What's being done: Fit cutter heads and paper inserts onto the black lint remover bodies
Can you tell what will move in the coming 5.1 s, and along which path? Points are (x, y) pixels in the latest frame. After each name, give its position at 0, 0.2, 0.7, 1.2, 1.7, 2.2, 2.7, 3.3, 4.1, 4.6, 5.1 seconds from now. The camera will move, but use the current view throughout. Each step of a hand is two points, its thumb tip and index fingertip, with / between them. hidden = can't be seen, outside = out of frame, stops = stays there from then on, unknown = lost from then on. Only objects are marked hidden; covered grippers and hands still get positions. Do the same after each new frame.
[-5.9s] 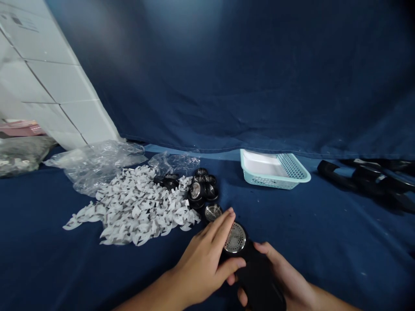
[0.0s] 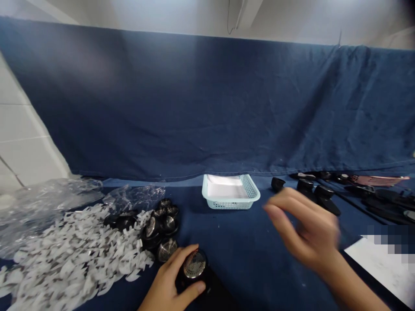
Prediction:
black lint remover with metal mesh head: (207, 285) (207, 286) (206, 286) (205, 288) (208, 298) (210, 268) (209, 273) (211, 309) outside outside (209, 285)
left hand: (196, 281)/(198, 249) (196, 283)/(196, 248) (196, 285)/(197, 248) (198, 288)/(198, 249) (200, 297)/(194, 254) (191, 274)/(186, 241) (192, 275)/(188, 241) (189, 306)/(189, 273) (182, 310)/(185, 280) outside/(186, 300) (184, 276)/(180, 276)
right hand: (269, 218)/(261, 218) (244, 203)/(241, 189) (249, 208)/(248, 202) (248, 210)/(247, 198) (205, 256)/(201, 248) (212, 248)/(202, 239) (212, 257)/(207, 242) (210, 274)/outside (202, 277)/(183, 278) (207, 290)/(196, 309) outside/(193, 276)

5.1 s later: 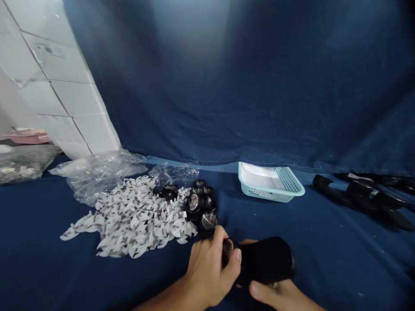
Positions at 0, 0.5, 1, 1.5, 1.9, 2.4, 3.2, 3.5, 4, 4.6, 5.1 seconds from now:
black lint remover with metal mesh head: (259, 260) (264, 267) (259, 254) (254, 243) (254, 241) (253, 246) (243, 237) (241, 237) (243, 238) (248, 241) (246, 240)
left hand: (235, 247)/(229, 246) (241, 270)/(234, 258) (254, 278)/(238, 246) (261, 297)/(241, 241) (255, 284)/(245, 238) (240, 263)/(238, 234) (244, 254)/(235, 229) (244, 260)/(238, 232) (246, 264)/(238, 241) (251, 276)/(243, 250) (247, 271)/(240, 246)
right hand: (251, 285)/(238, 249) (257, 309)/(244, 256) (250, 279)/(239, 257) (262, 241)/(243, 256) (266, 229)/(241, 235) (261, 228)/(249, 259) (267, 229)/(245, 243) (251, 249)/(243, 236) (252, 251)/(250, 226) (256, 249)/(254, 231) (260, 245)/(254, 225)

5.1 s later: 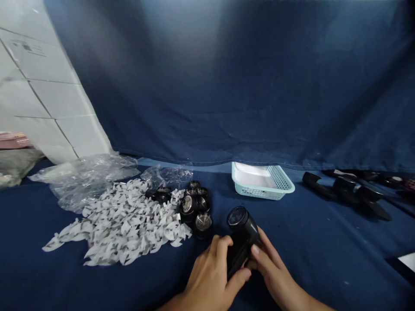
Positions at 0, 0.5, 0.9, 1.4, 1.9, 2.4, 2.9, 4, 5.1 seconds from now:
black lint remover with metal mesh head: (241, 239) (241, 238) (240, 238) (238, 239) (237, 249) (238, 247) (239, 245) (234, 234) (236, 234)
left hand: (242, 270)/(235, 246) (242, 269)/(235, 250) (241, 266)/(235, 250) (239, 263)/(228, 231) (235, 266)/(234, 231) (234, 266)/(233, 230) (237, 267)/(231, 225) (243, 257)/(239, 232) (230, 262)/(230, 234)
right hand: (254, 244)/(248, 224) (254, 241)/(250, 224) (251, 242)/(248, 224) (253, 246)/(248, 222) (241, 259)/(242, 225) (240, 263)/(242, 226) (243, 257)/(250, 222) (245, 252)/(246, 222) (245, 252)/(239, 222)

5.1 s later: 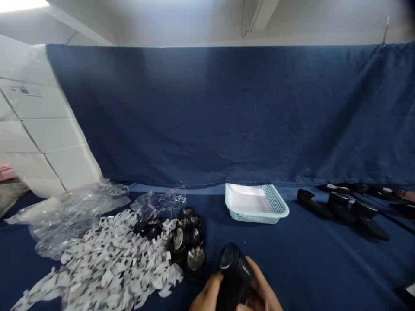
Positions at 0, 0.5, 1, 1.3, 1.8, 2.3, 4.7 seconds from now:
black lint remover with metal mesh head: (233, 276) (233, 279) (232, 283) (232, 287) (230, 286) (233, 273) (254, 289)

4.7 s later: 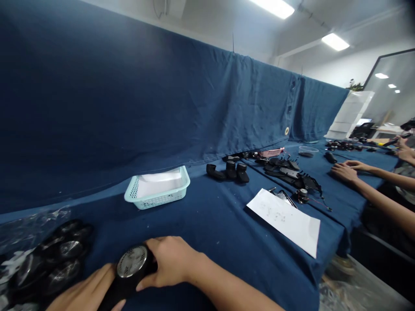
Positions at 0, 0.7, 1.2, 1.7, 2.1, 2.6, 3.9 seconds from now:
black lint remover with metal mesh head: (130, 278) (123, 283) (113, 282) (113, 284) (113, 284) (117, 278) (122, 276)
right hand: (131, 297)/(143, 257) (126, 305)/(131, 255) (118, 304)/(127, 244) outside/(127, 247) outside/(127, 246) (122, 300)/(132, 240) (131, 294)/(134, 241)

